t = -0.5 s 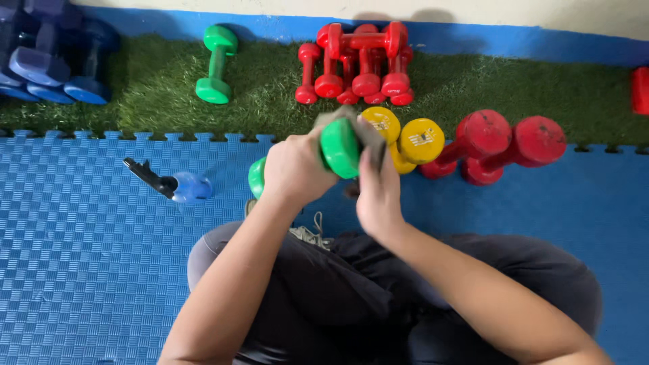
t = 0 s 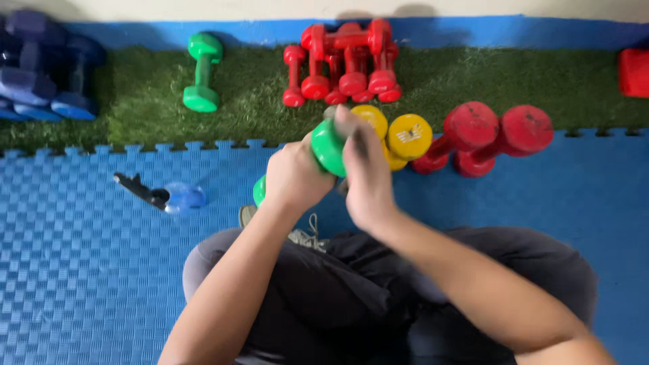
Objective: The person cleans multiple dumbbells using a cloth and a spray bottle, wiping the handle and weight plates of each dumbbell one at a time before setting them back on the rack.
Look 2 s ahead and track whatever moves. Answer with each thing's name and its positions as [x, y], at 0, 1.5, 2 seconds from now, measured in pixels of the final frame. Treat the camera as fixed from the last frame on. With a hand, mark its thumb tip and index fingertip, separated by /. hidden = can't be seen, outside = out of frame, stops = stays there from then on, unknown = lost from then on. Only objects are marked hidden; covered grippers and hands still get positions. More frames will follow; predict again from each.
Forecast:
green dumbbell: [300, 166] [280, 145] [281, 164]
gray-brown cloth: [355, 137] [318, 143] [326, 150]
left hand: [331, 169]/[321, 159] [303, 130]/[277, 82] [286, 152]/[310, 131]
right hand: [350, 142]/[337, 116] [335, 175]/[322, 141] [329, 161]/[324, 152]

